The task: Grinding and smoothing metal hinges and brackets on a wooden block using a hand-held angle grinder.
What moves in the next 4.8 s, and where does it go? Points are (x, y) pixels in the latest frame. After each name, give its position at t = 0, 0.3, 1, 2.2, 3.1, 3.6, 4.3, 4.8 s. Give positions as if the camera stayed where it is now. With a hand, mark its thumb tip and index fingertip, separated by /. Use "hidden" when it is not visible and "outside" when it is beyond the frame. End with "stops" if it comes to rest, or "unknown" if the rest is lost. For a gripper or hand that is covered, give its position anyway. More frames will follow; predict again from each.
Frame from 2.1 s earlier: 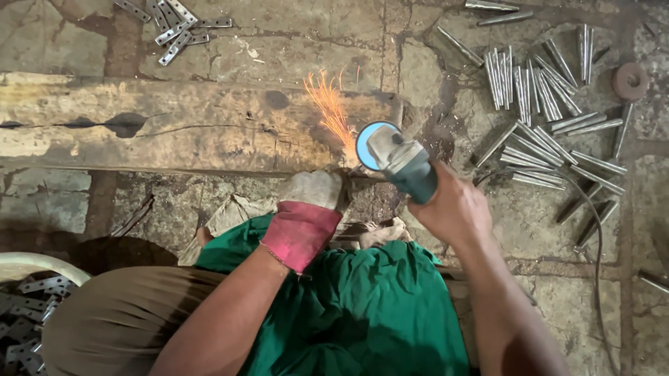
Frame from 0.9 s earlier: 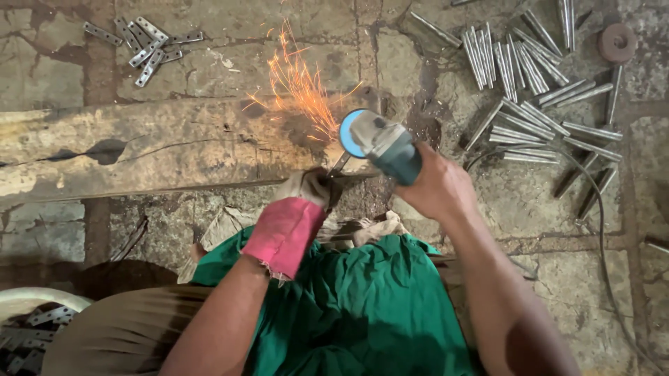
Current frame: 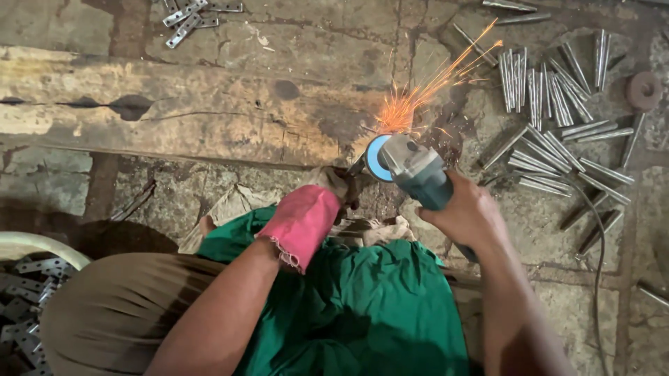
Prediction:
teal angle grinder with blue disc: (418, 174) (428, 174) (441, 190) (436, 187) (442, 187) (433, 188) stops
left hand: (325, 207)/(325, 217) (325, 191)/(323, 187) (334, 189)/(330, 191) (322, 203)/(326, 195) (339, 190)/(334, 188) (322, 219)/(326, 232) (325, 236)/(321, 235) (331, 220)/(323, 232)
right hand: (420, 214)/(447, 176) (425, 213)/(452, 174) (436, 226)/(452, 197) (432, 223)/(447, 188) (439, 222)/(462, 187) (427, 224)/(439, 194) (427, 218)/(444, 189) (427, 224)/(441, 192)

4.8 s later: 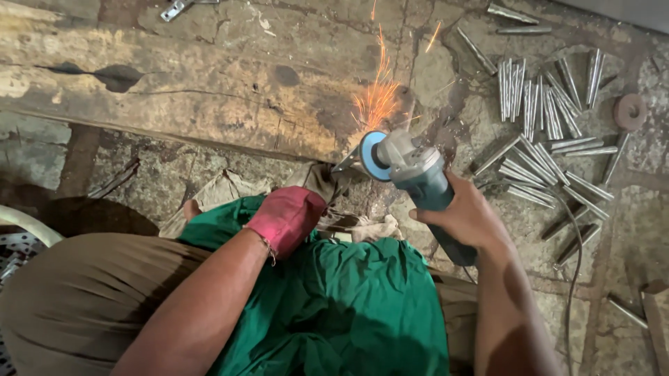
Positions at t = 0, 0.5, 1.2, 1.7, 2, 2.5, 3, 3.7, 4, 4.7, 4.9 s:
teal angle grinder with blue disc: (421, 180) (433, 167) (440, 167) (427, 179) (427, 180) (427, 179) (427, 180) (426, 182) (421, 193) (421, 190) (429, 187)
left hand: (321, 207)/(311, 218) (317, 192)/(318, 209) (313, 189)/(315, 201) (318, 203)/(320, 212) (319, 198)/(319, 211) (316, 201)/(318, 200) (320, 199)/(321, 197) (312, 176)/(305, 175) (316, 175)/(311, 168) (316, 173)/(309, 174) (315, 176)/(309, 176)
right hand: (414, 216)/(429, 186) (424, 202)/(448, 169) (433, 202)/(453, 174) (420, 213)/(436, 182) (420, 215)/(436, 188) (422, 214)/(437, 187) (425, 215)/(444, 184) (421, 217)/(436, 189) (418, 228)/(436, 193) (422, 226)/(441, 187) (430, 224)/(452, 182)

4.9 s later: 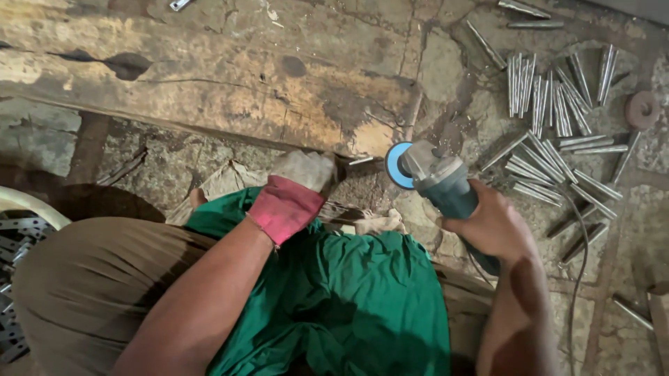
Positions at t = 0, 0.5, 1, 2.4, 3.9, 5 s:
teal angle grinder with blue disc: (443, 187) (438, 189) (438, 192) (438, 172) (419, 168) (516, 153)
flat metal hinge with holes: (361, 161) (363, 161) (364, 161) (365, 154) hidden (328, 126)
left hand: (329, 173)/(323, 173) (335, 174)/(328, 175) (332, 173)/(327, 174) (327, 171)/(331, 166) (339, 168)/(344, 160) (394, 205)/(376, 199)
right hand: (444, 224)/(466, 183) (436, 227)/(458, 188) (439, 229)/(464, 184) (435, 210)/(457, 170) (421, 205)/(445, 163) (527, 148)/(504, 147)

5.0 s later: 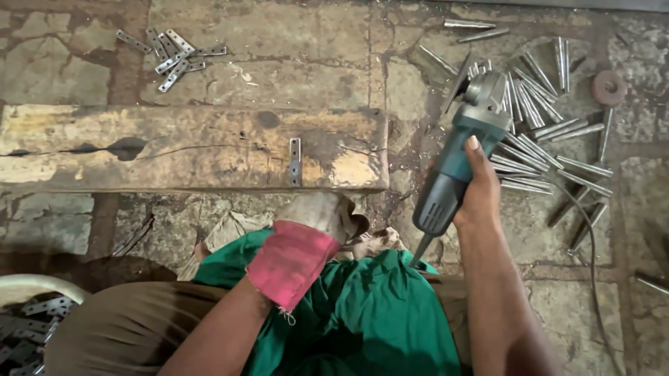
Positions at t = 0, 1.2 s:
teal angle grinder with blue disc: (465, 149) (385, 160)
left hand: (362, 218)/(347, 216) (237, 142)/(220, 141)
right hand: (471, 143)/(456, 146) (385, 194)/(412, 162)

